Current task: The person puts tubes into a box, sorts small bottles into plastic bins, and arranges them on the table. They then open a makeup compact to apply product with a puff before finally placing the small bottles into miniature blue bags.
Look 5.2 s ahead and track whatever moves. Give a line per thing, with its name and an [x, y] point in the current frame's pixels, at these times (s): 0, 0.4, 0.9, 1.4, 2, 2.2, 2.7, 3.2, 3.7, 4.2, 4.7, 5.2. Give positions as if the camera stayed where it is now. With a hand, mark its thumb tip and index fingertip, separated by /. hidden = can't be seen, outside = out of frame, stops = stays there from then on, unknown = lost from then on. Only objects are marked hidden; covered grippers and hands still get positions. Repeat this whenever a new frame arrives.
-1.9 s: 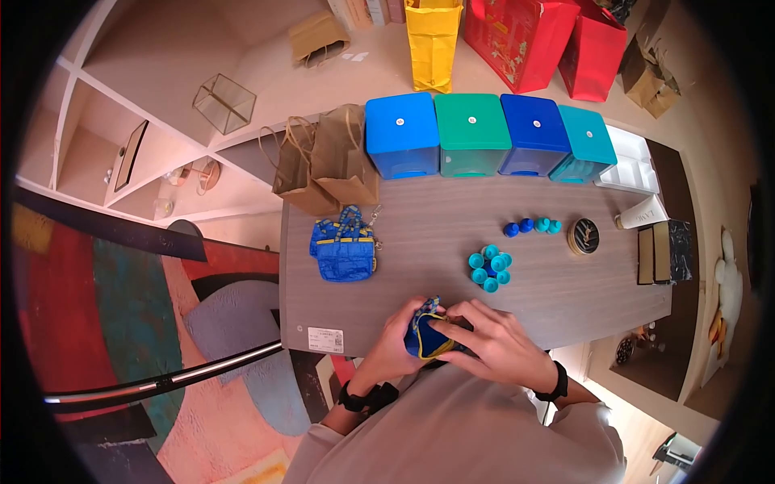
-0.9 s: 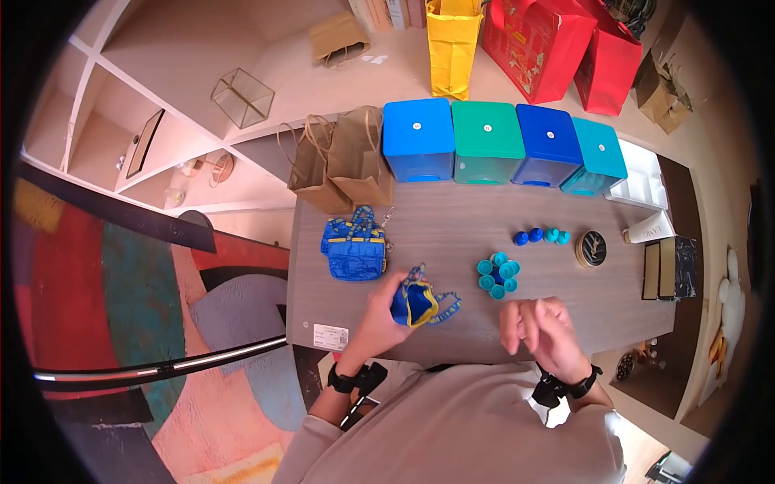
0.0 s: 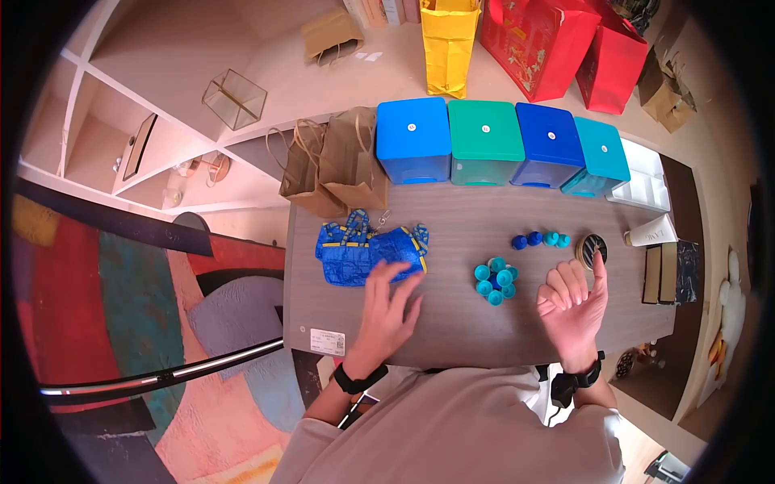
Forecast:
teal bottle cap: [504, 277] [504, 277] [504, 278] [510, 275] [543, 256] [538, 262] [524, 292] stops
left hand: [417, 299]/[418, 273] [442, 327]/[446, 320] [443, 326]/[445, 321] [443, 327]/[445, 322] [444, 327]/[445, 323] [443, 327]/[445, 323] [443, 326]/[447, 322] [444, 326]/[446, 324] [447, 327]/[445, 327] [446, 327]/[445, 326] [471, 326]/[444, 288] [500, 315]/[465, 260]
right hand: [598, 250]/[588, 295] [512, 291]/[522, 260] [501, 295]/[508, 266] [508, 288]/[514, 268] [538, 270]/[541, 252] [536, 275]/[538, 258] [521, 302]/[527, 287] [565, 397]/[570, 390] outside [546, 419]/[551, 404] [538, 319]/[543, 326] [541, 321]/[545, 320]

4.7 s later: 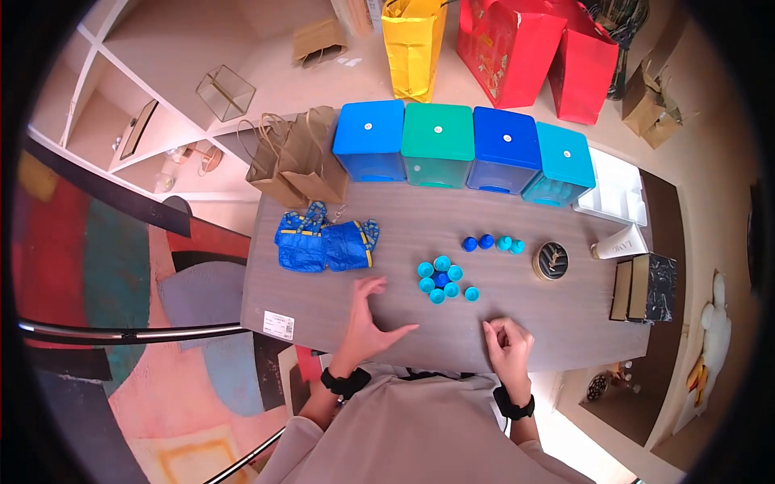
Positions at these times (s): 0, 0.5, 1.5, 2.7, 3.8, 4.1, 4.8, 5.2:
left hand: [413, 323]/[385, 281] [445, 315]/[409, 255] [434, 306]/[416, 256] [433, 306]/[416, 256] [434, 307]/[417, 257] [436, 306]/[416, 258] [426, 325]/[407, 287] [419, 321]/[394, 259]
right hand: [487, 325]/[492, 332] [489, 326]/[493, 325] [441, 286]/[446, 263] [445, 285]/[447, 271] [441, 287]/[443, 269] [460, 296]/[470, 269] [491, 308]/[493, 295] [490, 311]/[492, 297]

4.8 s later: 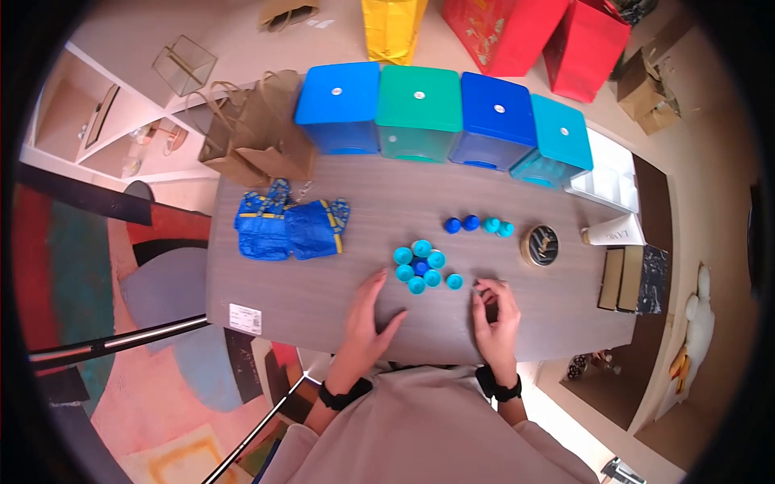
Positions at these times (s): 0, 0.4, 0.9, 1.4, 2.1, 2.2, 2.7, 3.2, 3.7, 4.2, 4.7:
round black and gold compact: [540, 244] [540, 244] [540, 244] [540, 244] [532, 260] [529, 267] stops
bunch of teal bottle caps: [419, 266] [419, 266] [419, 266] [419, 267] [419, 267] [419, 267] [419, 267] [415, 267] [415, 275] [413, 290] [412, 307]
dark blue bottle cap: [420, 267] [420, 267] [420, 267] [421, 267] [420, 267] [420, 267] [420, 267] [420, 267] [422, 279] [421, 295] [419, 305]
left hand: [404, 316]/[383, 275] [397, 312]/[368, 245] [435, 300]/[399, 229] [430, 294]/[402, 230] [425, 317]/[375, 259] [425, 317]/[376, 259] [427, 302]/[388, 244] [425, 288]/[397, 224] [418, 286]/[406, 232] [421, 292]/[411, 247] [418, 312]/[413, 267]
right hand: [476, 297]/[479, 283] [475, 300]/[477, 286] [469, 302]/[475, 285] [458, 307]/[470, 277] [521, 279]/[541, 241] [516, 285]/[541, 248] [507, 287]/[534, 251] [430, 293]/[415, 243] [429, 294]/[410, 248] [427, 307]/[408, 267] [425, 316]/[411, 276]

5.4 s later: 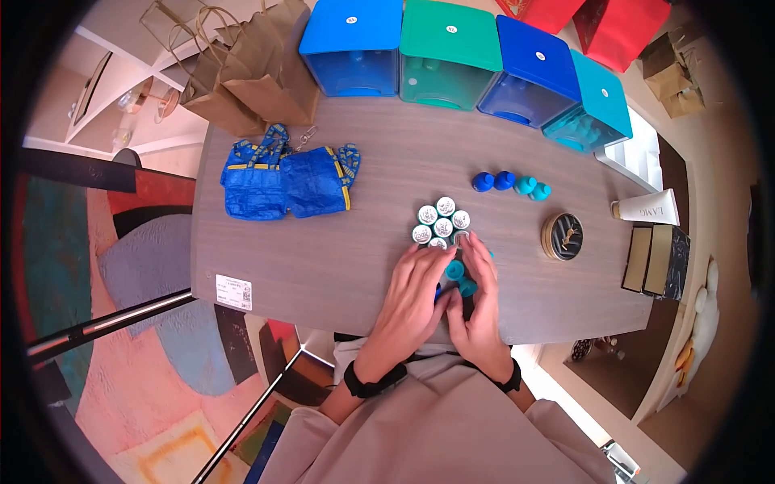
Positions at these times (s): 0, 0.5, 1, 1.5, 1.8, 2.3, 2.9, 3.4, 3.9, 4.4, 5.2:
teal bottle cap: hidden [533, 286] [508, 270] [493, 281] [518, 272] [461, 217] [457, 216] [466, 217] [468, 226] [488, 231] [506, 230]
small teal bottle with foil top: [460, 220] [460, 220] [460, 220] [460, 220] [460, 220] [460, 220] [455, 219] [461, 218] [464, 225] [486, 219] [504, 231]
left hand: [445, 294]/[449, 247] [458, 301]/[474, 263] [471, 318]/[490, 284] [437, 245]/[438, 190] [457, 237]/[464, 192] [450, 233]/[458, 186] [454, 232]/[463, 183] [460, 231]/[458, 176] [466, 241]/[464, 189] [467, 238]/[460, 182] [439, 225]/[443, 195]
right hand: [458, 291]/[467, 247] [523, 282]/[543, 258] [512, 293]/[547, 263] [491, 294]/[501, 274] [514, 283]/[528, 262] [470, 230]/[466, 207] [466, 230]/[464, 209] [467, 225]/[465, 205] [471, 241]/[468, 217] [481, 250]/[487, 202] [504, 237]/[505, 218]

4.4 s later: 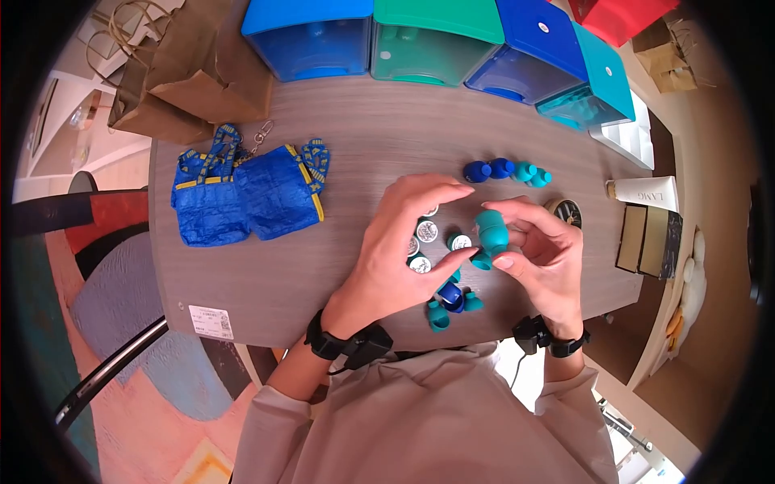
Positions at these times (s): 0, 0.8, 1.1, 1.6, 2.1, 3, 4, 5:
teal bottle cap: [482, 260] [482, 260] [482, 260] [486, 264] [504, 255] [488, 240] [479, 265] [513, 254]
teal bottle cap: [494, 241] [506, 226] [510, 216] stops
small teal bottle with foil top: [489, 224] [503, 227] [506, 217] stops
small teal bottle with foil top: [459, 243] [459, 243] [459, 243] [462, 245] [469, 250] [461, 245] [491, 281] [512, 255]
left hand: [468, 245]/[463, 188] [430, 227]/[434, 193] [449, 252]/[464, 220] [455, 258]/[470, 239] [467, 263]/[489, 232] [469, 260]/[472, 227] [473, 289]/[493, 238] [432, 239]/[446, 196]
right hand: [486, 262]/[491, 204] [504, 234]/[503, 211] [512, 221]/[513, 201] [487, 275]/[488, 258] [494, 262]/[500, 243] [486, 254]/[490, 223] [497, 307]/[479, 242] [510, 262]/[514, 243]

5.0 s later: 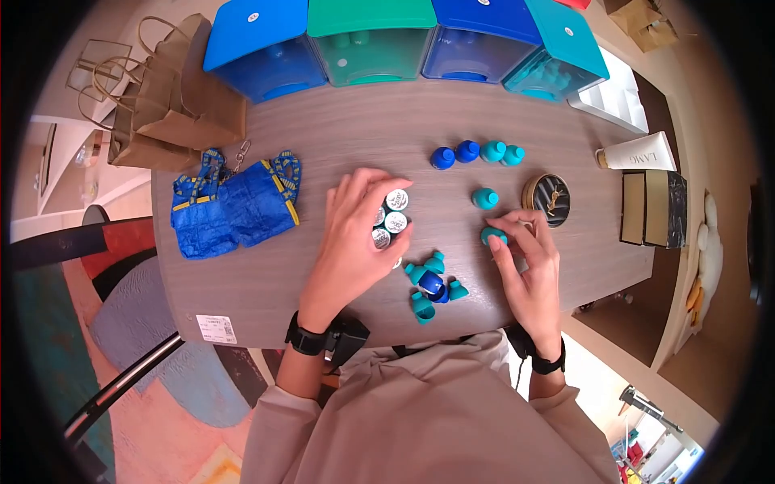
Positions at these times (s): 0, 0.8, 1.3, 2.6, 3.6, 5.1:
teal bottle cap: [457, 290] [489, 282] [473, 250] [427, 251] [427, 215] [427, 214]
small teal bottle with foil top: [396, 200] [402, 206] [405, 208] [445, 253] [425, 217] [425, 216]
small teal bottle with foil top: [395, 223] [395, 223] [395, 223] [395, 223] [395, 223] [370, 201]
left hand: [405, 231]/[409, 186] [408, 219]/[411, 187] [417, 224]/[417, 185] [434, 264]/[444, 228] [386, 221]/[373, 181] [386, 212]/[383, 176]
right hand: [490, 246]/[492, 225] [483, 288]/[482, 274] [463, 266]/[470, 237] [452, 268]/[451, 217] [426, 222]/[430, 205] [422, 359]/[406, 338]

